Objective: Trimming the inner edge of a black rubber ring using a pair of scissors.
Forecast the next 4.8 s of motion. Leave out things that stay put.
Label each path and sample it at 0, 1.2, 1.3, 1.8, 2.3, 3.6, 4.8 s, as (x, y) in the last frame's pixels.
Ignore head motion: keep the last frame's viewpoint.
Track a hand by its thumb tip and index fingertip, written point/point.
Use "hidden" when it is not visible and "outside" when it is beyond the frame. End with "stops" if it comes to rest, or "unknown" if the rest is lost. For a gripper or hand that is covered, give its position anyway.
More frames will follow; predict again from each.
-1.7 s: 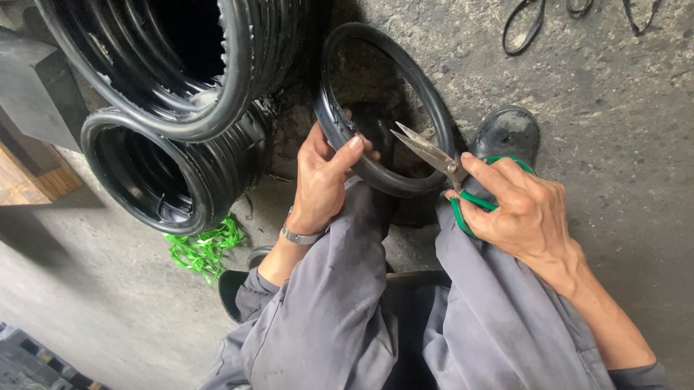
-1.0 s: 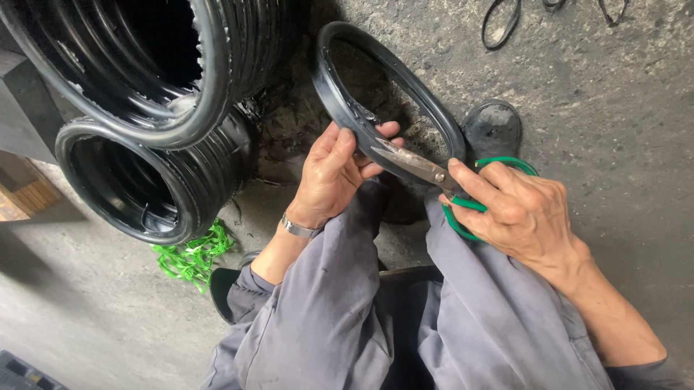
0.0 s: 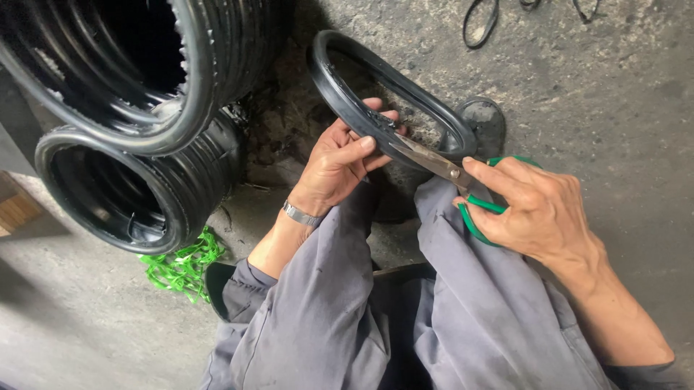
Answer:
black rubber ring: (391, 102) (397, 103) (398, 105) (391, 103) (393, 102) (366, 96) (371, 96)
green-handled scissors: (461, 178) (455, 167) (454, 169) (438, 164) (427, 147) (434, 170) (432, 167)
thin black rubber trimming: hidden hidden hidden hidden hidden (311, 121) (345, 134)
left hand: (370, 140)/(376, 101) (383, 145)/(392, 116) (383, 145)/(392, 116) (384, 146)/(392, 116) (395, 158)/(405, 130) (325, 125)/(333, 96) (354, 136)/(357, 105)
right hand: (461, 206)/(468, 162) (457, 193)/(459, 154) (456, 192)/(457, 154) (441, 188)/(443, 151) (420, 179)/(433, 135) (431, 196)/(436, 152) (428, 192)/(436, 152)

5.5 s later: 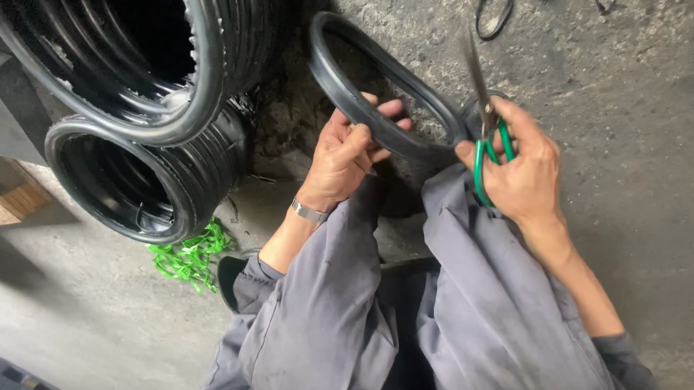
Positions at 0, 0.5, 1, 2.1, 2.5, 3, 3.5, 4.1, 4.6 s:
black rubber ring: (388, 89) (387, 100) (386, 102) (386, 105) (388, 109) (391, 109) (371, 110) (379, 106) (383, 97)
green-handled scissors: (488, 117) (445, 168) (446, 168) (449, 174) (456, 162) (449, 171) (455, 182) (446, 172) (465, 131)
thin black rubber trimming: (414, 75) (461, 21) stops
left hand: (364, 134)/(372, 107) (365, 138)/(377, 109) (368, 142)/(383, 113) (352, 138)/(368, 113) (356, 141)/(370, 115) (369, 148)/(381, 119) (344, 143)/(357, 113) (360, 143)/(370, 115) (366, 144)/(375, 116)
right hand: (454, 161)/(480, 121) (436, 199)/(448, 144) (436, 199)/(447, 146) (442, 205)/(451, 153) (439, 199)/(460, 144) (439, 202)/(450, 147) (436, 213)/(456, 154) (432, 197)/(448, 143) (438, 174)/(461, 122)

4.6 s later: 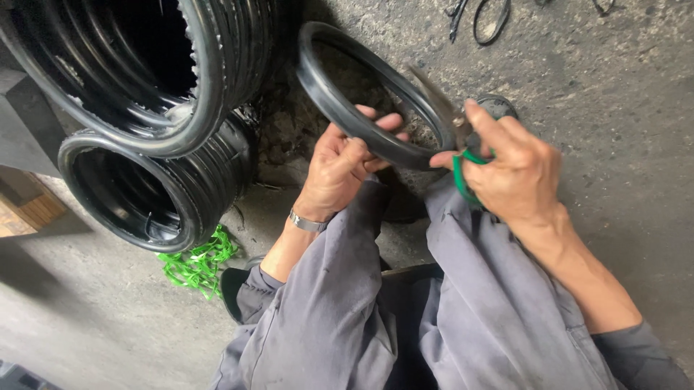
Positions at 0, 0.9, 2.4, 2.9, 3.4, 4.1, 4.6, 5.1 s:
black rubber ring: (376, 96) (369, 102) (375, 103) (379, 111) (382, 109) (381, 110) (362, 124) (339, 121)
green-handled scissors: (461, 129) (440, 167) (453, 160) (446, 173) (444, 168) (453, 172) (454, 154) (442, 160)
left hand: (360, 145)/(369, 116) (342, 140)/(357, 114) (365, 152)/(362, 103) (365, 155)/(376, 123) (370, 155)/(380, 126) (366, 153)/(377, 123) (337, 165)/(331, 120) (289, 144)/(311, 150)
right hand: (435, 173)/(457, 120) (430, 193)/(442, 141) (434, 192)/(455, 136) (435, 197)/(447, 144) (434, 192)/(448, 140) (442, 195)/(457, 144) (431, 183)/(454, 133) (427, 189)/(442, 135)

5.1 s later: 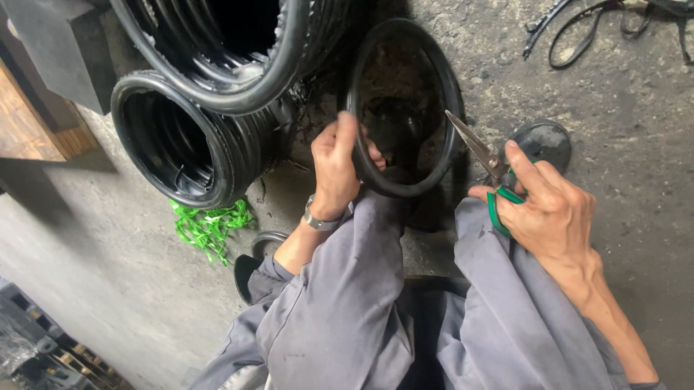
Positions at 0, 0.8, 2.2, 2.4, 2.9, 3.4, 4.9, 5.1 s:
black rubber ring: (403, 108) (431, 115) (437, 119) (438, 119) (446, 122) (439, 119) stops
green-handled scissors: (498, 170) (488, 183) (485, 181) (486, 178) (491, 182) (501, 175) (498, 185) (498, 183)
left hand: (349, 120)/(365, 131) (394, 134)/(413, 106) (409, 148)/(422, 122) (411, 150)/(425, 126) (422, 154)/(435, 131) (417, 152)/(430, 128) (402, 139)/(418, 118) (402, 139)/(417, 117)
right hand: (473, 196)/(506, 146) (480, 208)/(496, 156) (473, 203)/(494, 155) (473, 202)/(494, 152) (470, 209)/(499, 154) (477, 206)/(509, 152) (481, 209)/(503, 160) (481, 206)/(504, 158)

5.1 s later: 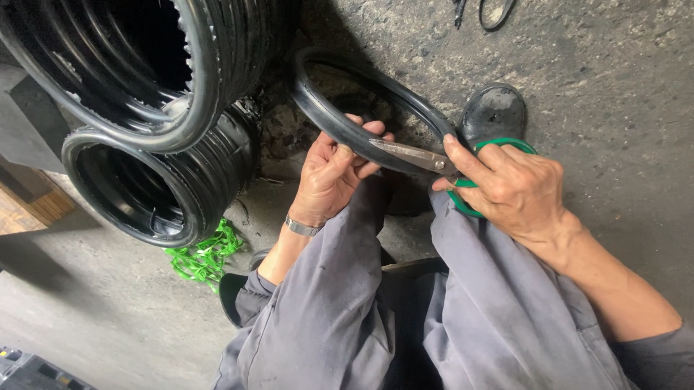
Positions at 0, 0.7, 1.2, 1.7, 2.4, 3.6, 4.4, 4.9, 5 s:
black rubber ring: (376, 113) (374, 139) (371, 99) (371, 98) (382, 92) (388, 93) (390, 91) (398, 92) (398, 93)
green-handled scissors: (447, 167) (450, 170) (448, 169) (445, 166) (445, 154) (449, 159) (453, 150) (450, 156) (449, 156)
left hand: (344, 145)/(355, 119) (305, 135)/(335, 97) (340, 139)/(353, 109) (351, 142)/(361, 114) (378, 147)/(387, 118) (397, 152)/(404, 120) (399, 152)/(403, 121) (412, 156)/(417, 123) (413, 155)/(417, 123)
right hand: (438, 192)/(446, 141) (443, 192)/(444, 145) (440, 191)/(448, 138) (438, 185)/(444, 139) (428, 185)/(450, 128) (438, 185)/(454, 132) (434, 188)/(463, 121) (440, 180)/(456, 129) (441, 177)/(456, 127)

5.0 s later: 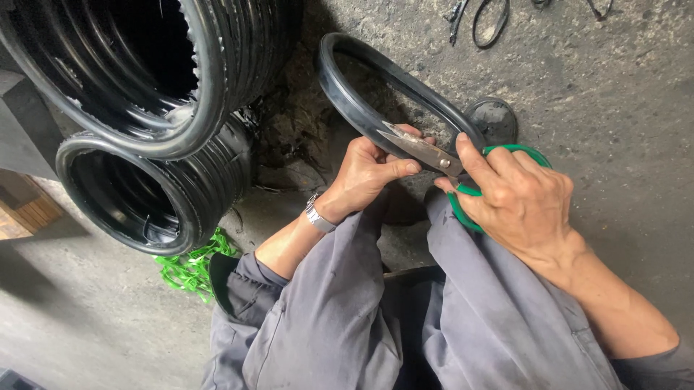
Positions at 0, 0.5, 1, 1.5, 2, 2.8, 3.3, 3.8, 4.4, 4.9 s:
black rubber ring: (401, 103) (397, 118) (385, 115) (389, 115) (385, 111) (345, 118) (346, 115) (349, 87) (385, 94) (385, 96)
green-handled scissors: (452, 167) (457, 174) (460, 178) (454, 176) (466, 159) (420, 162) (424, 158) (450, 150) (465, 170) (457, 177)
left hand: (415, 165)/(419, 133) (352, 144)/(363, 104) (361, 152)/(371, 116) (369, 153)/(377, 124) (357, 151)/(367, 121) (315, 154)/(312, 135) (302, 159)/(326, 139) (326, 129)/(336, 82) (358, 131)/(364, 87) (363, 138)/(371, 98)
right hand: (444, 188)/(460, 139) (446, 191)/(464, 146) (447, 195)/(464, 146) (443, 195)/(461, 148) (440, 188)/(468, 132) (410, 192)/(423, 144) (413, 187)/(425, 139) (443, 179)/(460, 117) (465, 201)/(470, 148) (455, 206)/(460, 157)

